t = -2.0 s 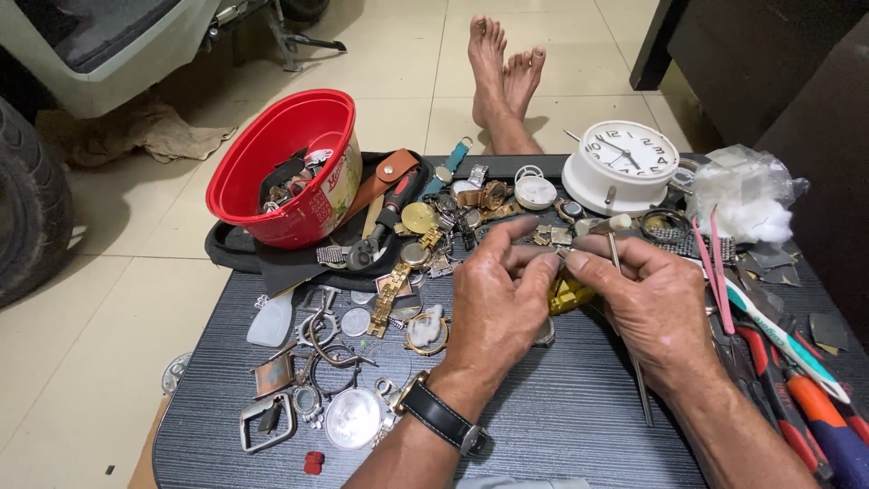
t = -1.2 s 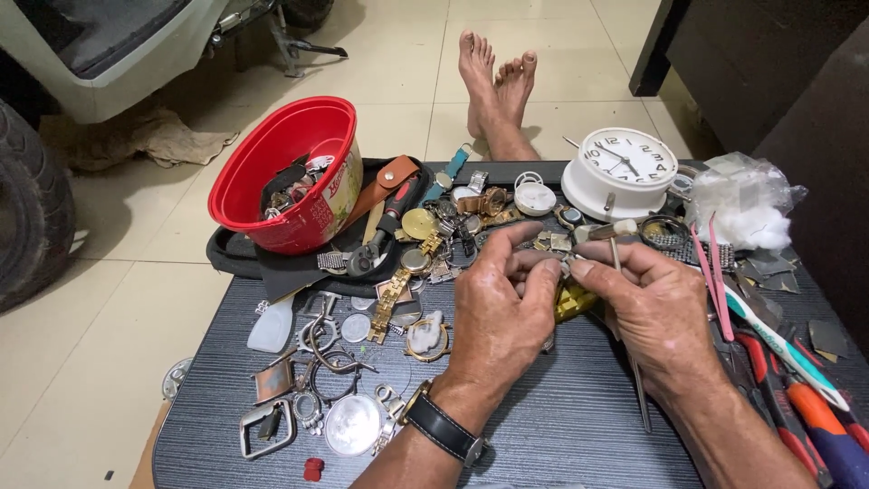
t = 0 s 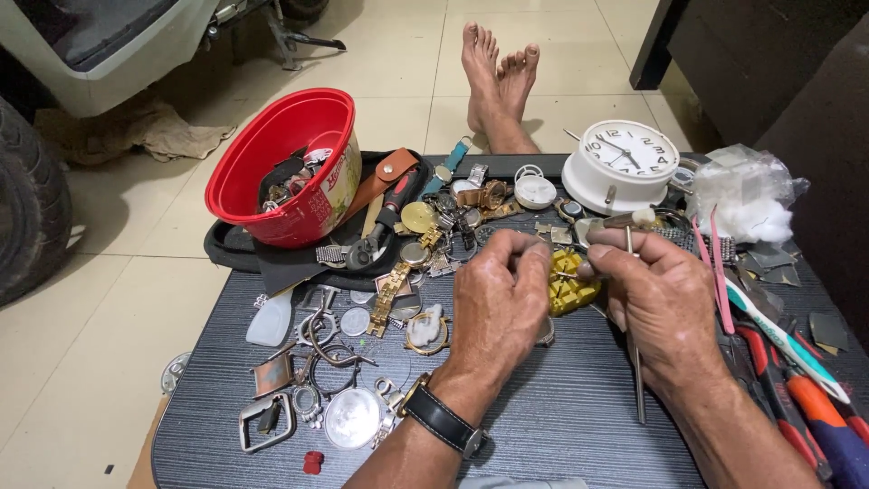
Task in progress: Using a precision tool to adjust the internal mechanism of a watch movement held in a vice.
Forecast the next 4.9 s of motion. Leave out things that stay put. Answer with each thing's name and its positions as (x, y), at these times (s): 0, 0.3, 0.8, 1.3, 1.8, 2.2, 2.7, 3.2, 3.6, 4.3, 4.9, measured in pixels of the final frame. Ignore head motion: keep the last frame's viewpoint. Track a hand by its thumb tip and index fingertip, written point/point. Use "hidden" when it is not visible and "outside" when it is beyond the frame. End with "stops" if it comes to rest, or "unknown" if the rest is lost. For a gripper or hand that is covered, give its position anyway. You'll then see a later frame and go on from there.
left hand: (542, 254)/(543, 254) (519, 258)/(518, 265) (525, 265)/(527, 237) (531, 266)/(533, 242) (549, 280)/(554, 260) (571, 284)/(577, 248) (540, 256)/(541, 239) (544, 255)/(542, 249) stops
right hand: (599, 256)/(591, 239) (618, 242)/(593, 236) (619, 261)/(603, 253) (614, 256)/(609, 236) (594, 276)/(591, 265) (594, 270)/(586, 264) (631, 243)/(603, 246) (618, 246)/(611, 254) (580, 276)/(595, 249) stops

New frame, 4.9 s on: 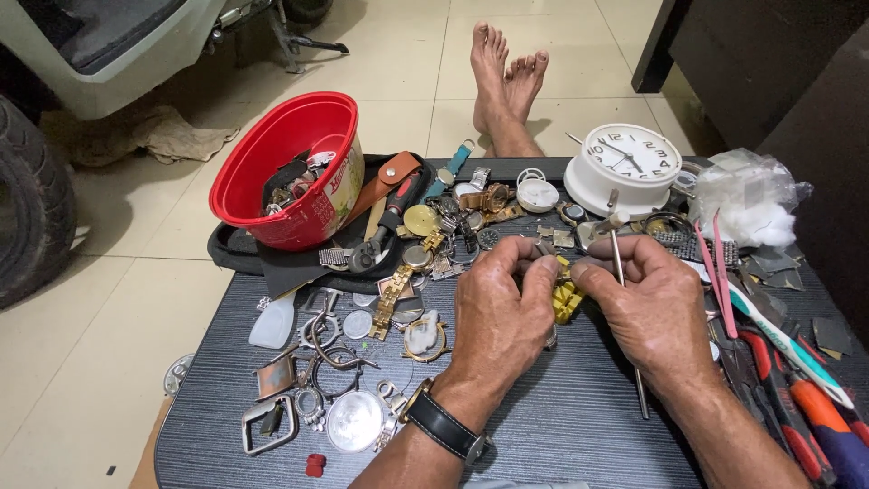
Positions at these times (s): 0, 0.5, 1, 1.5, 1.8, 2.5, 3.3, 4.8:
thin steel pin punch: (540, 250) (524, 246) (522, 244) (520, 245) (520, 246) hidden hidden hidden
left hand: (547, 265)/(542, 254) (534, 261)/(535, 252) (531, 259)/(532, 253) (531, 259)/(532, 251) (534, 258)/(533, 255) (535, 275)/(542, 268) stops
right hand: (582, 279)/(592, 255) (583, 277)/(589, 258) (578, 281)/(587, 258) (584, 274)/(586, 255) (586, 279)/(586, 255) (585, 275)/(588, 256) (585, 276)/(588, 255) (599, 285)/(593, 255)

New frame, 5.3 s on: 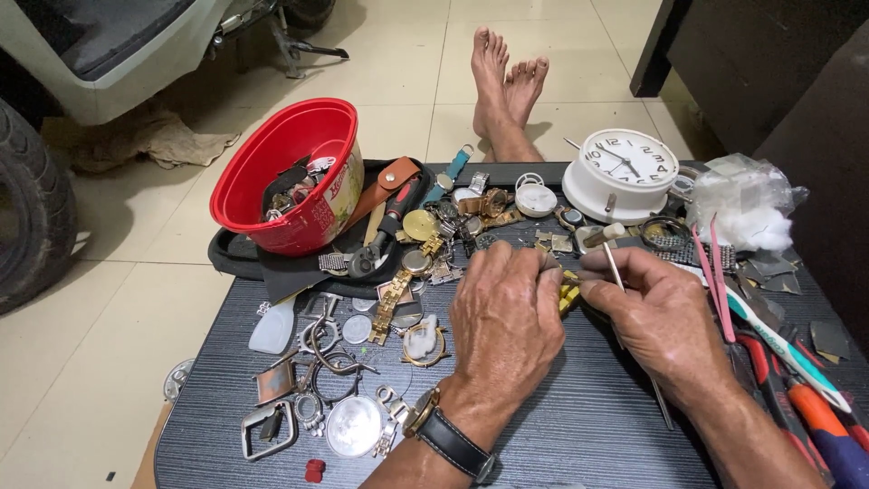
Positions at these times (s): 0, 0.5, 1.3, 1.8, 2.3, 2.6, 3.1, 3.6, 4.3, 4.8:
left hand: (552, 272)/(545, 276) (556, 271)/(547, 275) (572, 279)/(557, 264) (560, 273)/(560, 268) (566, 292)/(580, 265) (573, 289)/(563, 289) (557, 277)/(562, 277) (558, 280)/(559, 277) (560, 279)/(567, 271) (555, 279)/(569, 276)
right hand: (589, 296)/(581, 266) (578, 297)/(575, 281) (588, 284)/(584, 276) (592, 290)/(586, 268) (592, 294)/(587, 270) (605, 284)/(607, 269) (606, 287)/(608, 267) (605, 288)/(607, 272) (605, 292)/(605, 276) (603, 304)/(595, 286)

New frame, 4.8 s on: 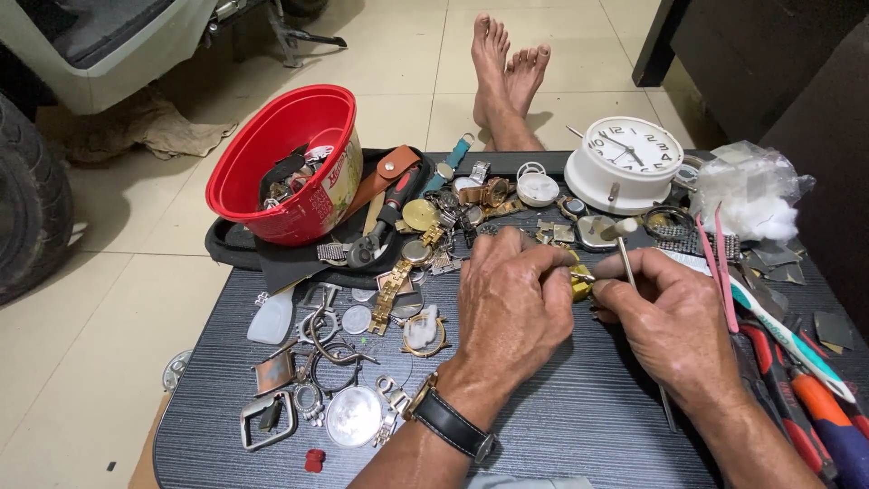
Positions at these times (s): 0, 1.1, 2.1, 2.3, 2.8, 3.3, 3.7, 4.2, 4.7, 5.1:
metal watch band piece: (582, 277) (579, 276) (569, 269) (567, 270) (572, 270) (570, 271) (578, 275) (573, 269) (574, 272) (564, 271)
left hand: (556, 270)/(570, 267) (542, 282)/(551, 232) (545, 251)/(543, 222) (551, 245)/(549, 227) (543, 244)/(543, 208) (543, 241)/(547, 239) (554, 254)/(521, 230) (549, 240)/(529, 226) (526, 223)/(528, 235) (551, 233)/(550, 228)
right hand: (604, 295)/(596, 277) (604, 285)/(596, 267) (587, 280)/(592, 278) (587, 276)/(589, 273) (598, 266)/(593, 277) (595, 276)/(588, 278) (605, 284)/(594, 277) (595, 277)/(593, 290) (598, 272)/(593, 284) (577, 279)/(584, 281)

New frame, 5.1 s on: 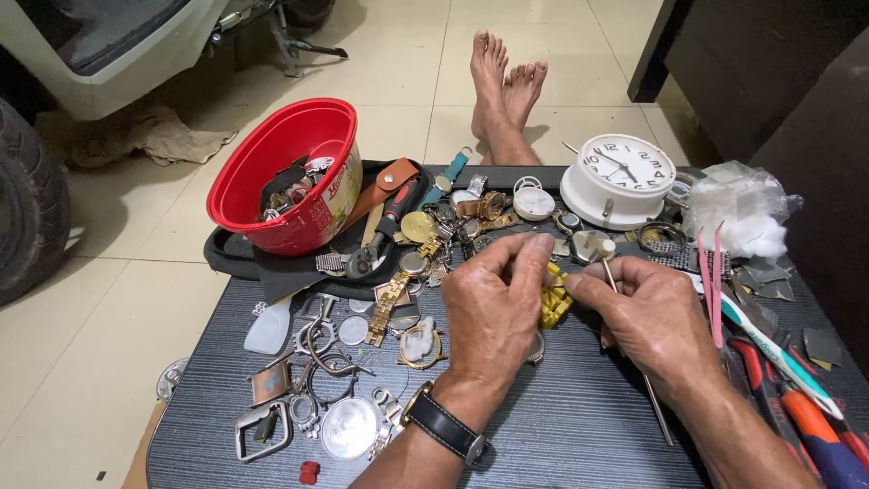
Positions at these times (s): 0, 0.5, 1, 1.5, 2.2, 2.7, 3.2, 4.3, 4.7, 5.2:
small watchmaker's hammer: (634, 344) (636, 346) (635, 346) (635, 345) (636, 346) (636, 345) (635, 344) (651, 341) (635, 343) (634, 343)
metal watch band piece: (559, 284) (561, 288) (563, 286) (563, 285) (565, 286) (569, 284) (576, 281) (580, 281) (572, 280) (568, 280)
thin steel pin punch: (530, 246) (535, 244) (541, 252) (540, 253) (539, 253) (549, 256) (562, 258) hidden hidden (545, 257)
left hand: (547, 247)/(546, 242) (547, 256)/(546, 236) (550, 264)/(552, 249) (547, 264)/(552, 252) (548, 264)/(551, 255) (552, 261)/(556, 259) (563, 268)/(562, 268) (564, 280)/(565, 274) (557, 276)/(559, 269) (547, 274)/(558, 262)
right hand: (572, 292)/(579, 294) (576, 288)/(581, 300) (581, 285)/(582, 301) (582, 285)/(582, 303) (582, 285)/(582, 301) (581, 283)/(586, 306) (588, 278)/(584, 305) (610, 274)/(610, 270) (590, 290)/(586, 288) (591, 287)/(586, 290)

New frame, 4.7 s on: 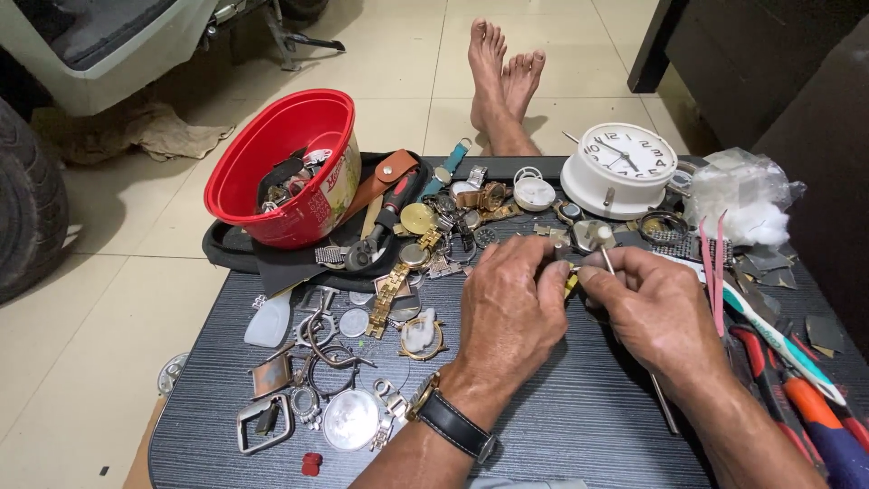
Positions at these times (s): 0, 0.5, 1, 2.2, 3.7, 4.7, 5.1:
small watchmaker's hammer: (637, 333) (636, 333) (637, 332) (636, 333) (637, 332) (666, 320) (665, 316)
thin steel pin punch: hidden (547, 248) (544, 243) (549, 244) (565, 246) hidden hidden
right hand: (591, 280)/(587, 278) (593, 278)/(588, 280) (591, 277)/(589, 279) (590, 277)/(590, 278) (625, 261)/(594, 274) (613, 257)/(606, 255) (616, 249)/(610, 254)

